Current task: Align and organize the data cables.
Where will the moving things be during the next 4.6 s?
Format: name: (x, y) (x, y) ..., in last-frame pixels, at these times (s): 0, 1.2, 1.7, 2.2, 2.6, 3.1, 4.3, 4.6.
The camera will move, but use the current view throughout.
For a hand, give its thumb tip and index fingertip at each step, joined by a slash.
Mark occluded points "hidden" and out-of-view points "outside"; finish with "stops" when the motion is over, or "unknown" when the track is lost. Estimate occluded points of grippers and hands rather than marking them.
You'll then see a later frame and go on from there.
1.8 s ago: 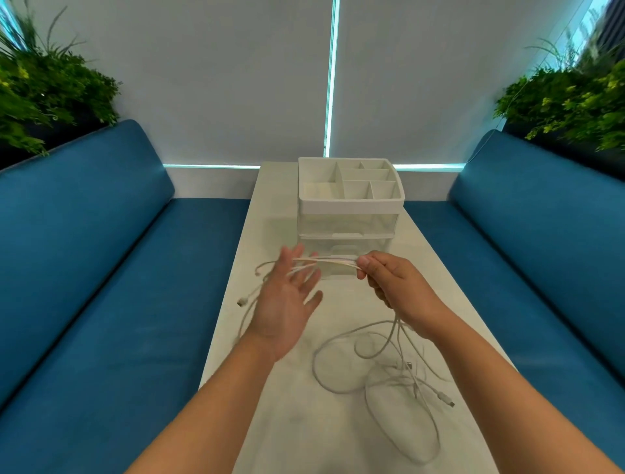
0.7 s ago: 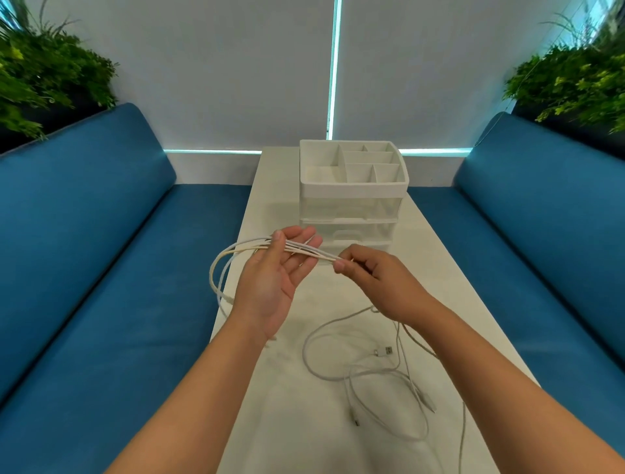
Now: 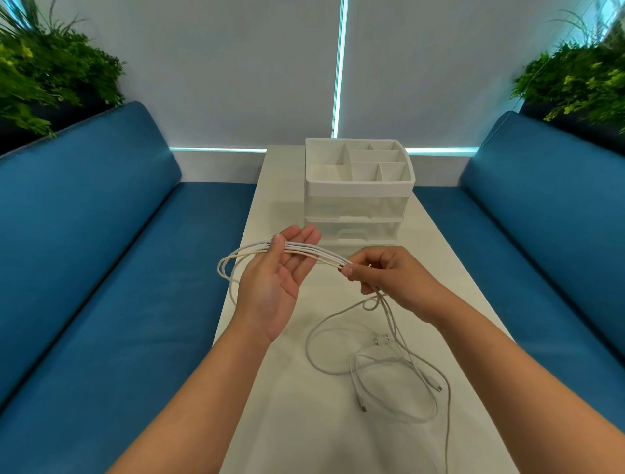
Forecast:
bundle of white data cables: (330, 257) (331, 253) (338, 211) (346, 225) (347, 258) (341, 247) (346, 244) (349, 244)
left hand: (279, 235)/(301, 228) (264, 229)/(284, 226) (285, 220)/(324, 264) (352, 212)/(344, 243) (350, 244)/(319, 264) (328, 241)/(309, 262) (316, 230)/(289, 244) (304, 231)/(278, 249)
right hand: (344, 269)/(340, 273) (357, 260)/(350, 274) (352, 201)/(348, 221) (347, 223)/(340, 246) (346, 257)/(377, 276) (355, 246)/(376, 264) (376, 250)/(422, 266) (390, 250)/(406, 270)

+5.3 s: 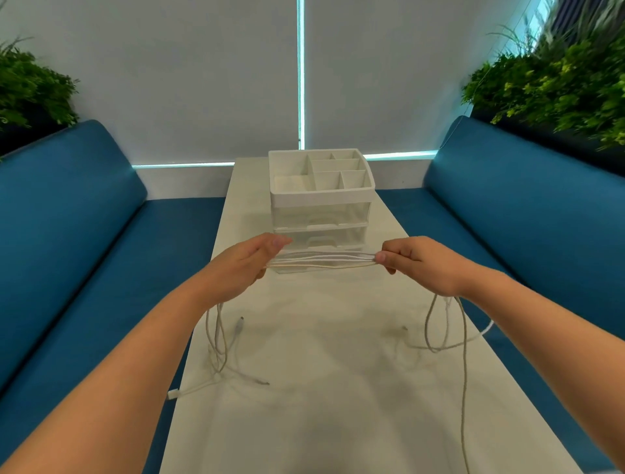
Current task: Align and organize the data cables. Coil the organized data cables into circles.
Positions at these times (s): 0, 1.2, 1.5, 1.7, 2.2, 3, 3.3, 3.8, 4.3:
bundle of white data cables: (324, 259) (418, 220) (417, 205) (397, 211) (310, 249) (309, 267) (311, 286) (308, 318) (310, 322)
left hand: (280, 237)/(294, 243) (430, 202)/(395, 229) (421, 184)/(385, 206) (404, 190)/(373, 215) (383, 180)/(355, 211) (317, 171)/(293, 205) (306, 203)/(281, 235) (276, 228)/(258, 261) (279, 249)/(259, 280)
right hand: (375, 251)/(393, 273) (407, 233)/(403, 233) (404, 212)/(423, 192) (379, 227)/(391, 235) (290, 263)/(290, 267) (385, 322)/(387, 332) (399, 309)/(407, 319) (409, 325)/(408, 333) (415, 332)/(419, 343)

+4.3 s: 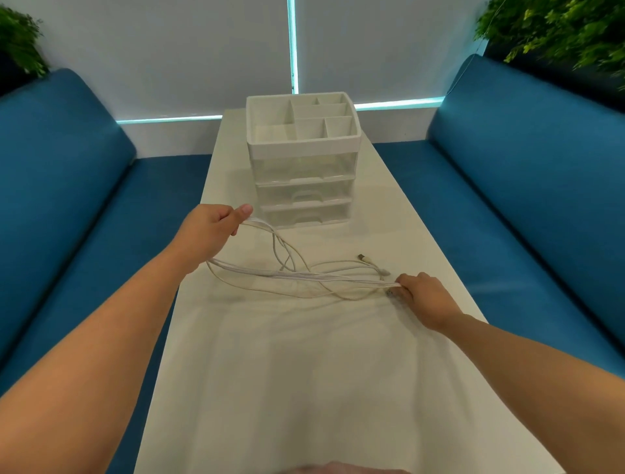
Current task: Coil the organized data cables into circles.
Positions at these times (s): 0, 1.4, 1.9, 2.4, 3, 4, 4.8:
bundle of white data cables: (288, 276) (288, 300) (271, 319) (277, 321) (286, 319) (294, 319) (297, 326)
left hand: (249, 201)/(231, 234) (253, 212)/(240, 246) (254, 235)/(254, 262) (264, 246)/(270, 261) (264, 244)/(263, 263) (315, 218)/(310, 244) (310, 241)/(312, 254)
right hand: (397, 284)/(401, 295) (400, 303)/(395, 295) (249, 236)/(246, 260) (274, 245)/(302, 250) (302, 238)/(339, 236) (304, 245)/(308, 249) (333, 237)/(331, 240)

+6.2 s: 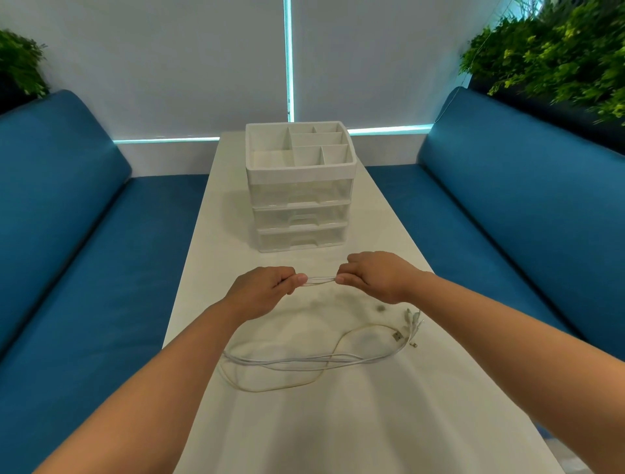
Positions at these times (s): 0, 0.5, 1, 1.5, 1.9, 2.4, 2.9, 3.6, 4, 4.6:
bundle of white data cables: (298, 361) (298, 360) (297, 360) (293, 361) (293, 360) (295, 361) (299, 380) (298, 388) stops
left hand: (302, 270)/(287, 293) (288, 265)/(272, 289) (287, 265)/(270, 289) (282, 264)/(267, 290) (279, 264)/(268, 288) (314, 287)/(309, 250) (330, 256)/(313, 283) (303, 251)/(285, 273) (296, 257)/(277, 275) (294, 257)/(272, 272)
right hand: (336, 274)/(340, 280) (335, 277)/(350, 272) (343, 274)/(354, 284) (342, 288)/(340, 288) (320, 274)/(330, 286) (314, 271)/(324, 285) (358, 284)/(361, 286) (371, 277)/(357, 270) (363, 252)/(356, 260) (364, 277)/(377, 277)

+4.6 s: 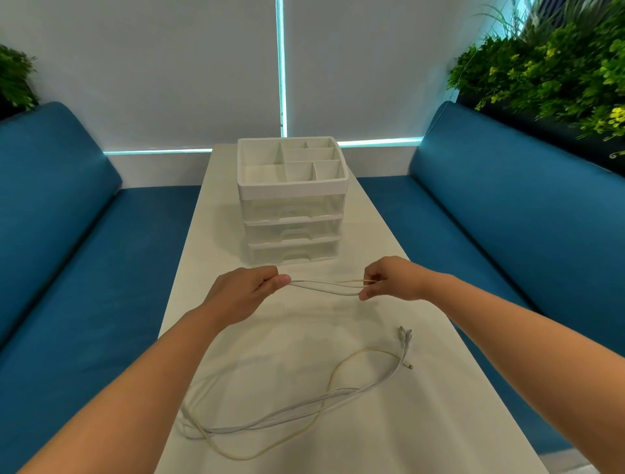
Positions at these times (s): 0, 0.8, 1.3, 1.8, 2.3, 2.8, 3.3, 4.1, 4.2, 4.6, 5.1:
bundle of white data cables: (288, 411) (289, 413) (289, 412) (288, 413) (288, 412) (288, 413) (287, 412) (286, 413) (286, 415) (286, 416) (277, 418)
left hand: (285, 275)/(264, 289) (289, 279)/(265, 295) (286, 273)/(266, 286) (289, 263)/(279, 281) (286, 269)/(276, 285) (289, 268)/(262, 287) (280, 263)/(265, 284) (290, 267)/(284, 281) (291, 269)/(287, 283) (306, 271)/(303, 285) (278, 264)/(276, 281)
right hand: (357, 294)/(370, 294) (366, 256)/(375, 266) (367, 258)/(376, 263) (373, 238)/(382, 247) (359, 259)/(396, 265) (367, 247)/(387, 249) (368, 253)/(379, 257) (375, 260)/(380, 262) (372, 272)/(376, 275) (314, 284)/(312, 272) (339, 277)/(338, 285)

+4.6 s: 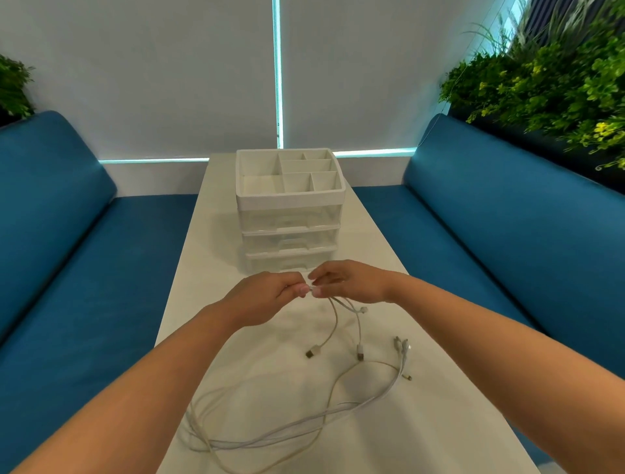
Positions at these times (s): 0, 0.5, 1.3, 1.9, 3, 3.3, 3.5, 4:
bundle of white data cables: (285, 429) (276, 432) (280, 435) (282, 432) (282, 438) (279, 453) (280, 451) (275, 423)
left hand: (305, 282)/(301, 296) (277, 275)/(275, 291) (285, 276)/(280, 294) (287, 266)/(281, 284) (270, 289)/(279, 290) (273, 303)/(282, 302) (271, 307)/(280, 305) (273, 310)/(286, 310)
right hand: (313, 295)/(310, 282) (337, 287)/(337, 296) (356, 272)/(377, 282) (355, 270)/(380, 284) (360, 334)/(351, 302) (347, 440)/(320, 391) (343, 420)/(334, 404) (339, 375)/(340, 372)

